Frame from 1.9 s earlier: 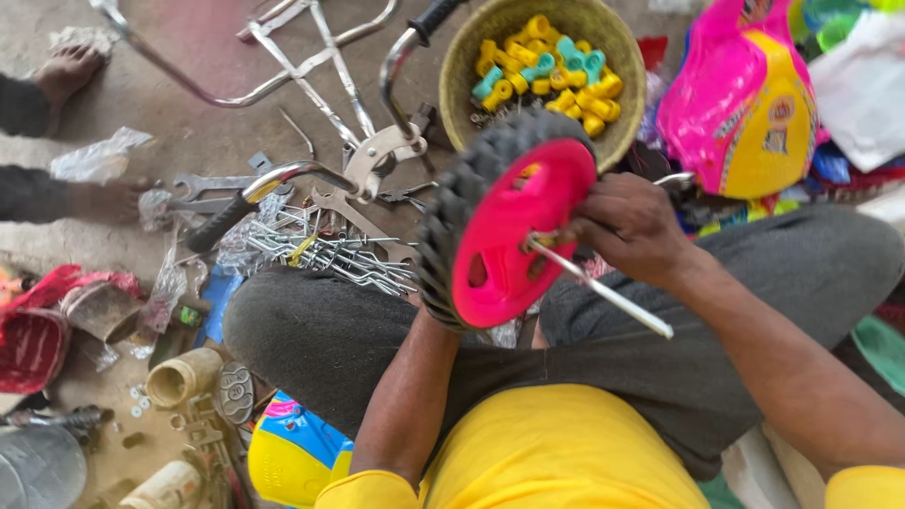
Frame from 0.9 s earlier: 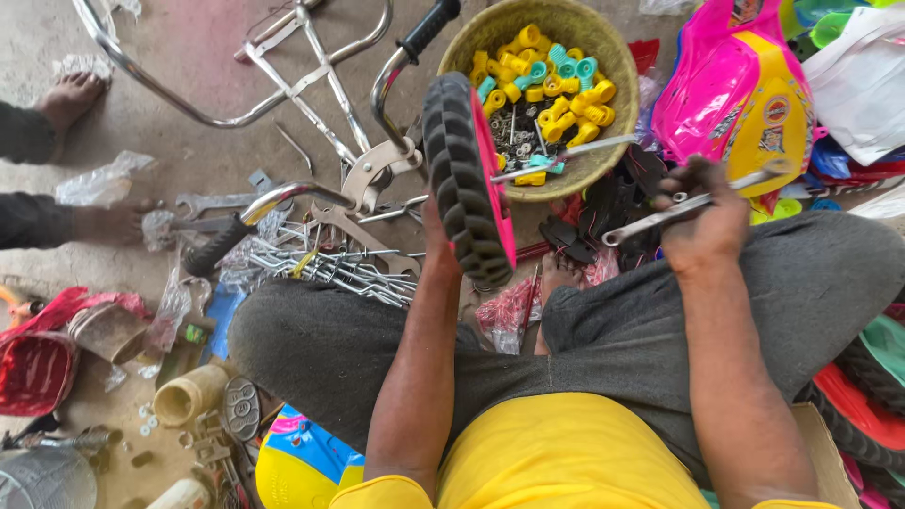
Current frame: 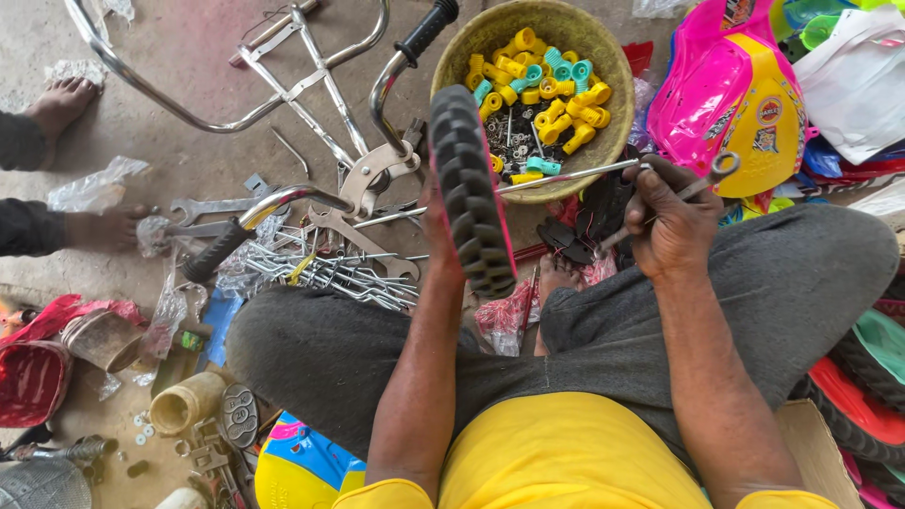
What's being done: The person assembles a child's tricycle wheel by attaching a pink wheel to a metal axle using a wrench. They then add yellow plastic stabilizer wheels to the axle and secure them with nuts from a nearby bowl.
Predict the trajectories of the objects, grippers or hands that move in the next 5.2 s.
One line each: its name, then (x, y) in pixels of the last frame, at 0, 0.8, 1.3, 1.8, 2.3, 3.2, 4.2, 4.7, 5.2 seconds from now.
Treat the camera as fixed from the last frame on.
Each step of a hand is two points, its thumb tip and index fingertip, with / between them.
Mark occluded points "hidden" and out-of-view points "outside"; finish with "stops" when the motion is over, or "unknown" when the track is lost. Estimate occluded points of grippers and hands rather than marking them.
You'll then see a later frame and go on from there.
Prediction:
pink wheel with black tire and metal axle: (472, 192) (466, 200) (468, 194) (460, 189) (464, 194) (474, 198) (434, 188) (437, 196) (463, 203)
silver ring wrench: (670, 202) (562, 206) (556, 212) (570, 200) (584, 192) (552, 218) (552, 225) (643, 154) (604, 165)
left hand: (434, 171)/(465, 158) (442, 171)/(486, 160) (443, 187)/(493, 176) (439, 188)/(501, 181) (436, 189)/(494, 176) (438, 194)/(486, 180) (413, 184)/(458, 165) (397, 156)/(448, 125) (422, 165)/(474, 142)
right hand: (651, 173)/(650, 160) (548, 189)/(558, 178) (541, 198)/(523, 164) (567, 184)/(541, 168) (562, 182)/(534, 165) (519, 211)/(517, 187) (556, 242)/(565, 230) (659, 161)/(645, 151) (569, 206)/(559, 194)

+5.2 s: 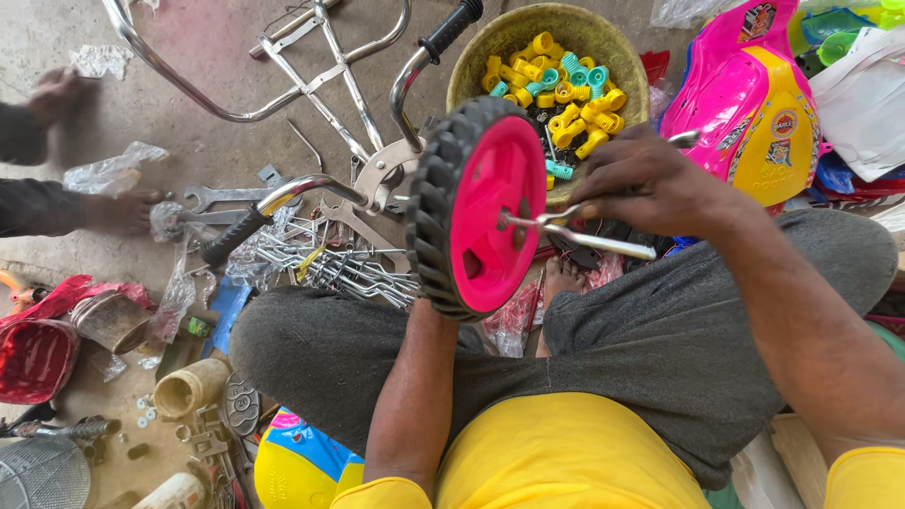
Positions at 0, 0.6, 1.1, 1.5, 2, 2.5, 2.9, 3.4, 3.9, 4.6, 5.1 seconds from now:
pink wheel with black tire and metal axle: (478, 209) (490, 211) (493, 220) (493, 215) (496, 208) (503, 221) (480, 207) (494, 216) (486, 206) (495, 225) (488, 223)
silver ring wrench: (619, 180) (560, 215) (556, 224) (553, 233) (536, 292) (603, 189) (548, 225) (554, 223) (533, 279) (555, 233) (532, 279)
left hand: (440, 171)/(492, 151) (454, 190)/(501, 176) (454, 181)/(499, 166) (458, 183)/(501, 168) (454, 181)/(493, 167) (473, 202)/(512, 194) (462, 187)/(499, 175) (465, 185)/(499, 173) (453, 183)/(482, 170) (465, 205)/(492, 197) (463, 214)/(484, 206)
right hand: (583, 218)/(574, 206) (553, 218)/(548, 211) (562, 229)/(558, 214) (552, 235)/(548, 241) (543, 255)/(533, 263) (574, 225)/(569, 209) (549, 225)/(544, 227) (557, 229)/(557, 228) (537, 246)/(524, 245) (552, 232)/(551, 228) (545, 236)/(537, 236)

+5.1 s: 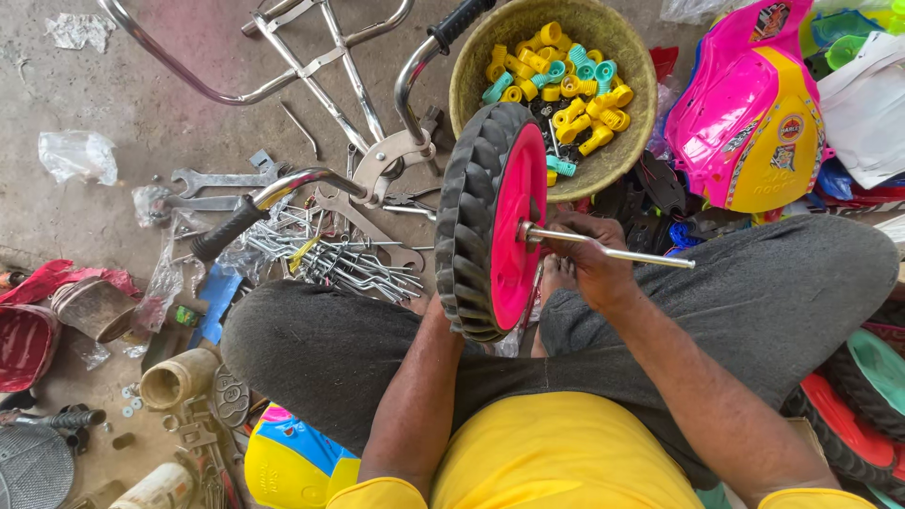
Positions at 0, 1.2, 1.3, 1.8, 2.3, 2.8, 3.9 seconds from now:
pink wheel with black tire and metal axle: (492, 222) (504, 201) (503, 203) (502, 203) (498, 191) (514, 194) (465, 184)
silver ring wrench: (536, 280) (564, 224) (563, 225) (556, 235) (556, 227) (604, 218) hidden
left hand: (466, 211)/(489, 205) (481, 204)/(499, 199) (483, 204)/(504, 198) (500, 208)/(527, 198) (509, 203)/(522, 190) (515, 192)/(515, 162) (464, 190)/(467, 164)
right hand: (551, 236)/(542, 236) (563, 214)/(550, 211) (565, 216)/(554, 214) (563, 213)/(550, 218) (558, 208)/(545, 214) (622, 194)/(607, 204) (523, 255)/(515, 236)

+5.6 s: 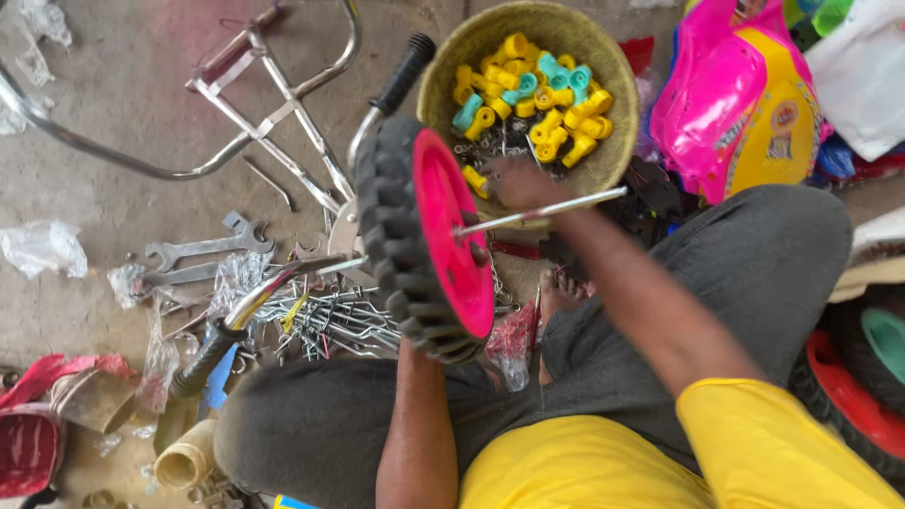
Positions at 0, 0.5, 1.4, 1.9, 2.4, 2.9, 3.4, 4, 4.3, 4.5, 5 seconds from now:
pink wheel with black tire and metal axle: (426, 240) (411, 118) (627, 104) (710, 144) (710, 155) (709, 154) (650, 102) (683, 125) (664, 131) (596, 148) (469, 231)
lime-green plastic bushing: hidden hidden hidden hidden hidden hidden (759, 240) outside outside outside (669, 208)
left hand: (399, 243)/(428, 222) (549, 182)/(588, 177) (604, 101)/(652, 112) (696, 130)/(713, 146) (689, 135)/(715, 154) (696, 137)/(726, 157) (618, 113)/(658, 123) (659, 136)/(693, 134) (620, 146)/(660, 156) (577, 175)/(607, 177) (455, 253)/(463, 222)

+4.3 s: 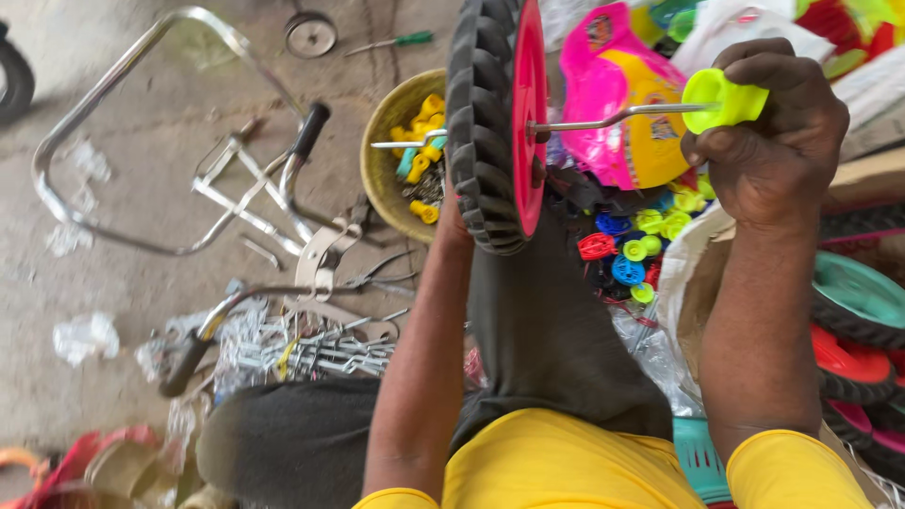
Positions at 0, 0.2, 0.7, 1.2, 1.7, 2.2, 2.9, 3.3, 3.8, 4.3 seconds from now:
pink wheel with black tire and metal axle: (498, 123) (447, 145) (368, 232) (379, 248) (369, 244) (384, 245) (397, 172) (415, 165) (427, 146) (412, 159)
chrome tricycle frame with handlebars: (269, 215) (269, 215) (269, 215) (269, 215) (269, 215) (269, 215) (269, 215) (253, 248) (121, 213) (113, 224)
lime-green plastic bushing: (714, 102) (657, 120) (485, 172) (464, 193) (402, 223) (396, 248) (418, 152) (435, 147) (449, 128) (435, 140)
lime-green plastic bushing: hidden hidden hidden hidden (471, 198) (444, 231) (446, 154) (453, 149) (470, 134) (456, 144)
left hand: (471, 142)/(500, 143) (437, 169)/(465, 168) (357, 250)/(366, 227) (360, 266)/(392, 257) (376, 247)/(396, 237) (423, 262)/(436, 250) (344, 271)/(328, 265) (337, 240)/(322, 248) (30, 216)/(52, 215) (48, 285)/(48, 258)
right hand: (709, 140)/(732, 85) (675, 155)/(680, 96) (503, 198)/(496, 160) (483, 207)/(467, 163) (423, 243)/(415, 169) (417, 251)/(410, 220) (428, 112)/(438, 136) (432, 103)/(442, 123) (457, 83)/(460, 107) (438, 94)/(443, 116)

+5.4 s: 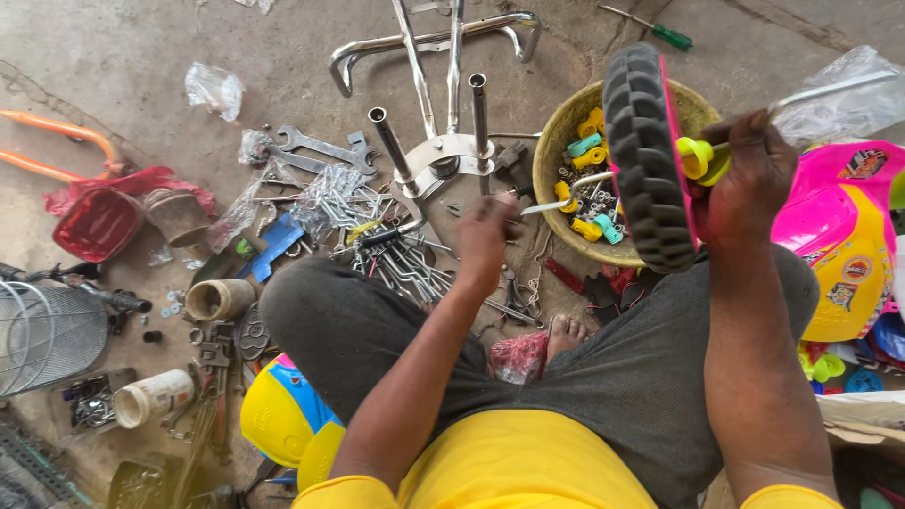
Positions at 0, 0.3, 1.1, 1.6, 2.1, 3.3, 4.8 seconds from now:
pink wheel with black tire and metal axle: (651, 158) (589, 210) (584, 245) (534, 249) (533, 246) (555, 247) (602, 209)
lime-green plastic bushing: (692, 156) (625, 195) (604, 242) (550, 251) (546, 251) hidden hidden
lime-green plastic bushing: (714, 170) (650, 204) (629, 255) (568, 260) (580, 271) (549, 224) (461, 194)
left hand: (504, 201)/(510, 208) (526, 253)/(516, 229) (570, 252)/(567, 250) (506, 233)/(497, 229) (523, 223)/(518, 202) (556, 229)/(550, 208) (462, 199)/(455, 184)
right hand: (758, 119)/(716, 141) (664, 153)/(642, 174) (639, 217)/(623, 228) (573, 233)/(562, 245) (565, 239)/(574, 245) (573, 226)/(570, 217) (643, 214)/(621, 191)

